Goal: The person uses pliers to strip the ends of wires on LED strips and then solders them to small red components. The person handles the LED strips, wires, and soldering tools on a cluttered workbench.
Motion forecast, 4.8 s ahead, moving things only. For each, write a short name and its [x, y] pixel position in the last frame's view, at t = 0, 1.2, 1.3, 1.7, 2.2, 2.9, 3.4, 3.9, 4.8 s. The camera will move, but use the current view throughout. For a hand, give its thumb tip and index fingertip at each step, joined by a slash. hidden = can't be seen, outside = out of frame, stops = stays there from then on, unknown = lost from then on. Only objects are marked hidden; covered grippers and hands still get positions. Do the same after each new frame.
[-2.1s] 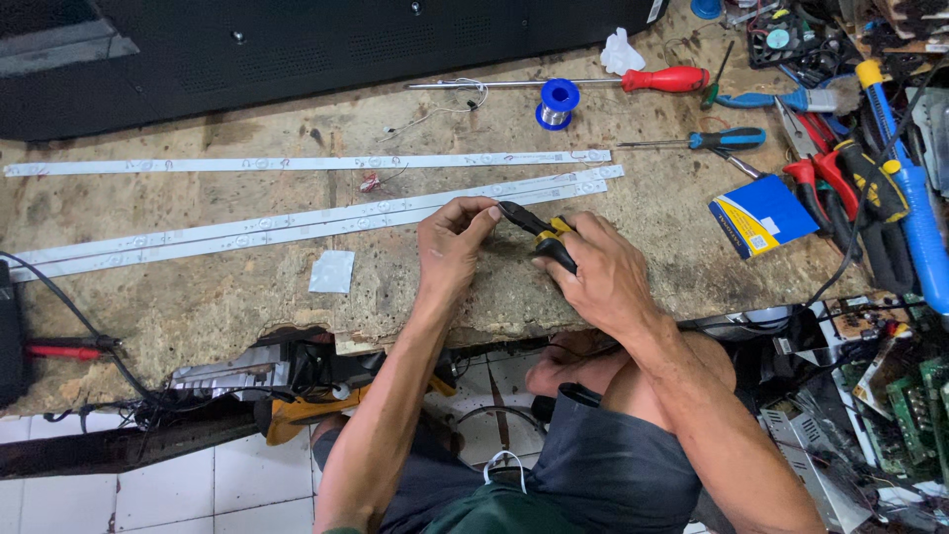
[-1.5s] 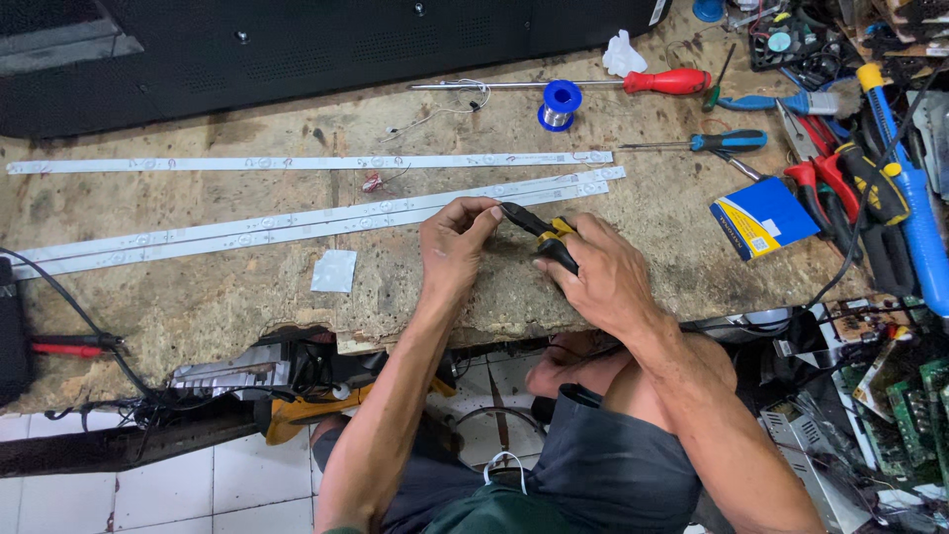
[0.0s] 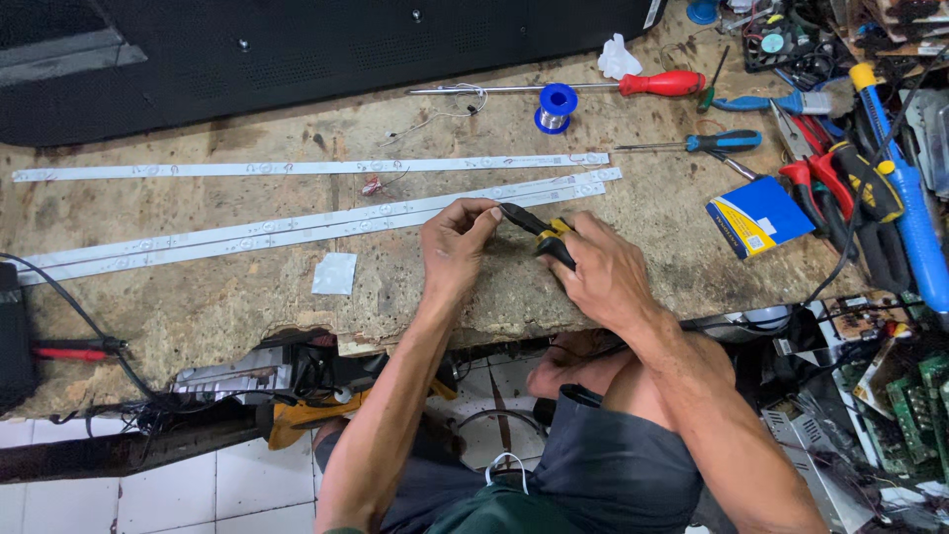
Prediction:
right hand: [543, 253]/[570, 259] [549, 262]/[564, 259] [546, 264]/[564, 258] [543, 258]/[568, 260] [548, 257]/[574, 260] [551, 259]/[579, 262] [548, 260]/[576, 261] [554, 257]/[579, 258] [562, 256]/[584, 257]

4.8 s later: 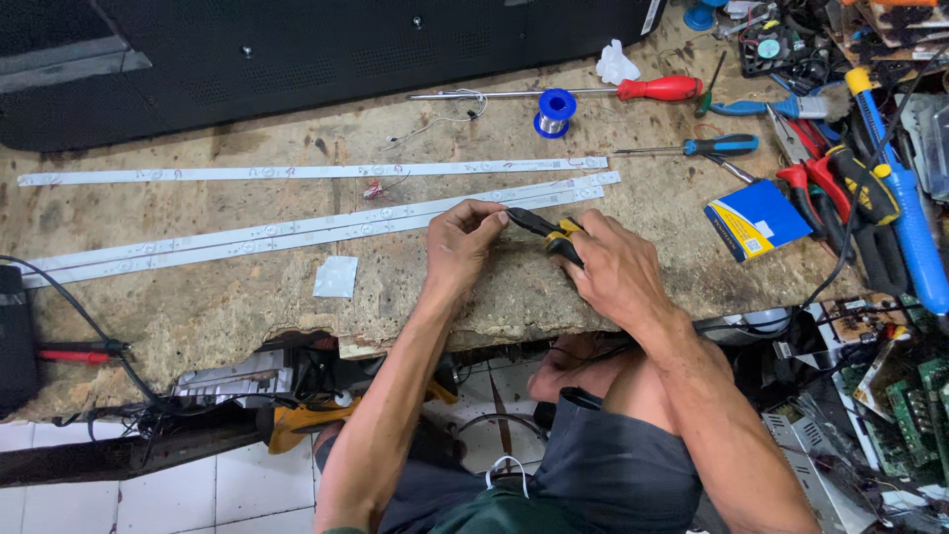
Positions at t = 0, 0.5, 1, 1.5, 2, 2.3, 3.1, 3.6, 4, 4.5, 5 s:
right hand: [562, 257]/[583, 258] [553, 256]/[577, 257] [562, 249]/[572, 263] [551, 262]/[564, 260] [558, 267]/[571, 262] [556, 266]/[577, 265] [560, 264]/[582, 273] [563, 266]/[587, 269] stops

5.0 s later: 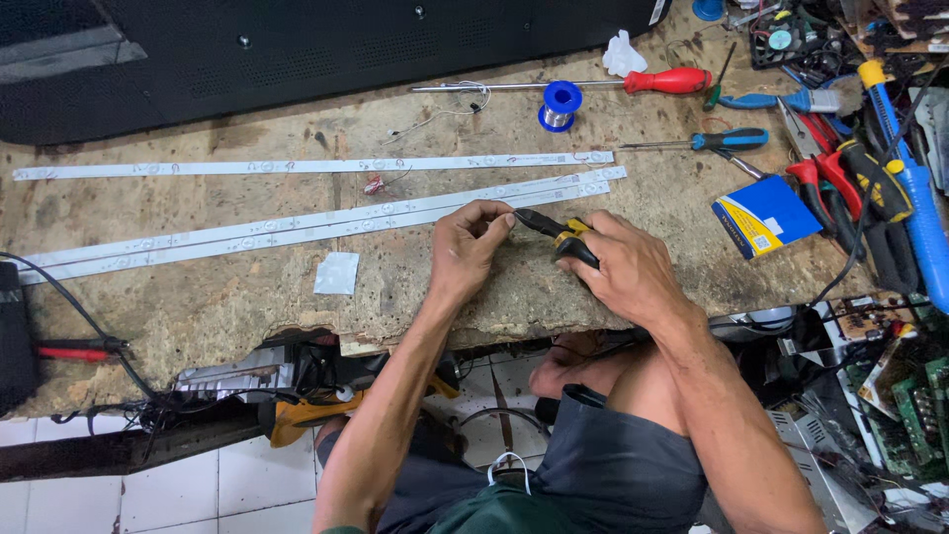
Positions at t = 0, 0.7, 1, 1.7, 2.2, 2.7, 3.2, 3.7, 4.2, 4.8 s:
yellow and black cutting pliers: [569, 239] [568, 238] [568, 239] [567, 240] [567, 243] [566, 240] [566, 247] [639, 205] [648, 212] [648, 212]
right hand: [567, 260]/[589, 260] [563, 264]/[590, 266] [561, 265]/[592, 270] [558, 265]/[589, 267] [563, 265]/[587, 268] [556, 263]/[574, 265] [549, 265]/[555, 277] [623, 218]/[649, 208] [525, 230]/[525, 233] [533, 218]/[525, 222]

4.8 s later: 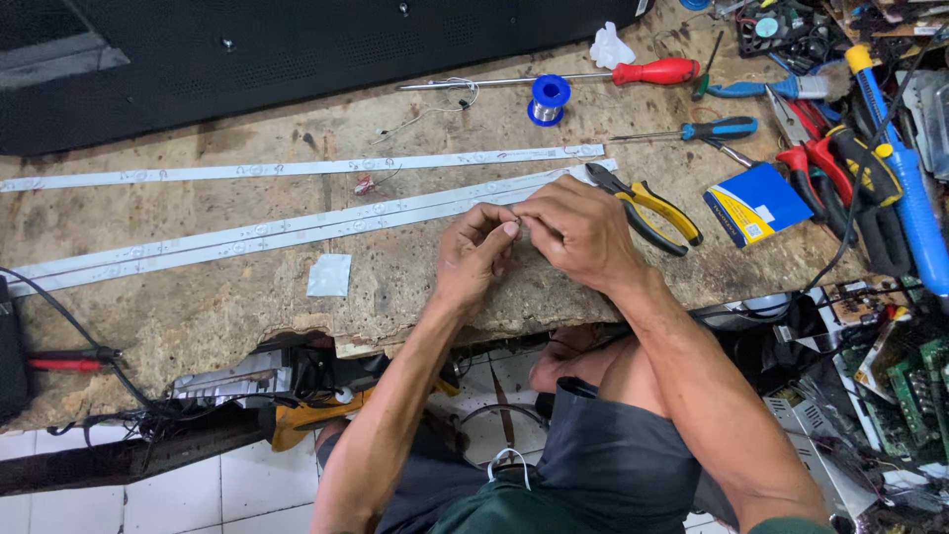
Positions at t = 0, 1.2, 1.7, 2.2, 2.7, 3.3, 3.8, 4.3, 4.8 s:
yellow and black cutting pliers: [638, 203] [638, 203] [630, 200] [660, 167] [693, 132] stops
short thin wire piece: [519, 220] [530, 222] [502, 212] hidden hidden hidden hidden hidden [596, 164]
left hand: [514, 225]/[513, 222] [514, 229]/[519, 226] [500, 215]/[498, 208] [572, 190]/[574, 182] [587, 182]/[582, 163] [553, 189]/[570, 179] [567, 192]/[586, 179] [571, 191]/[585, 181] [580, 172]/[593, 167]
right hand: [524, 212]/[515, 216] [540, 216]/[535, 229] [622, 220]/[646, 208] [627, 160]/[626, 153] [617, 168]/[616, 165] [604, 166]/[612, 166] [613, 161]/[613, 163] [616, 166]/[620, 158] [609, 166]/[615, 166]

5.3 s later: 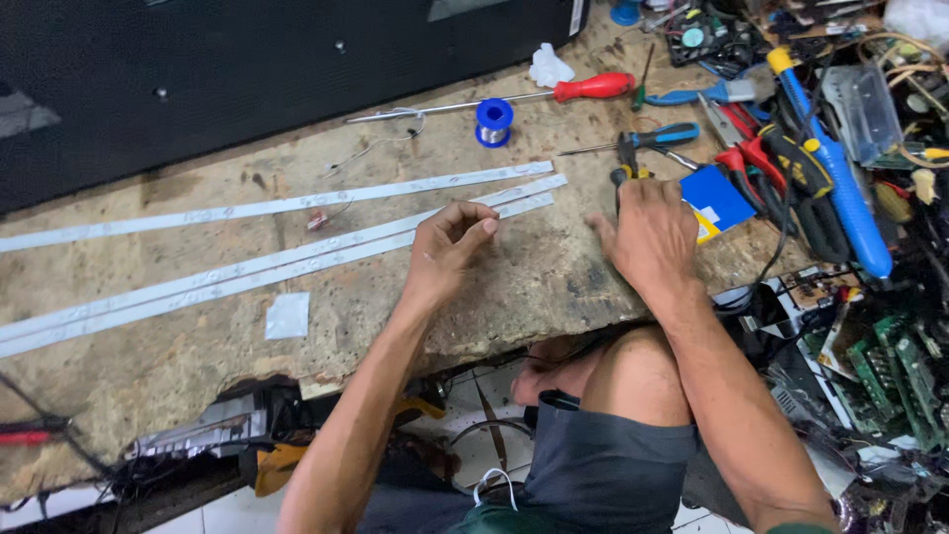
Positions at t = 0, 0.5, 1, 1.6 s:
yellow and black cutting pliers: [629, 169] [647, 169] [524, 256] [537, 246]
short thin wire piece: [497, 220] [463, 231] stops
left hand: [496, 223]/[496, 217] [462, 237]/[461, 227] stops
right hand: [593, 221]/[629, 204] [640, 188]/[662, 178] [518, 283]/[547, 275] [525, 271]/[542, 271]

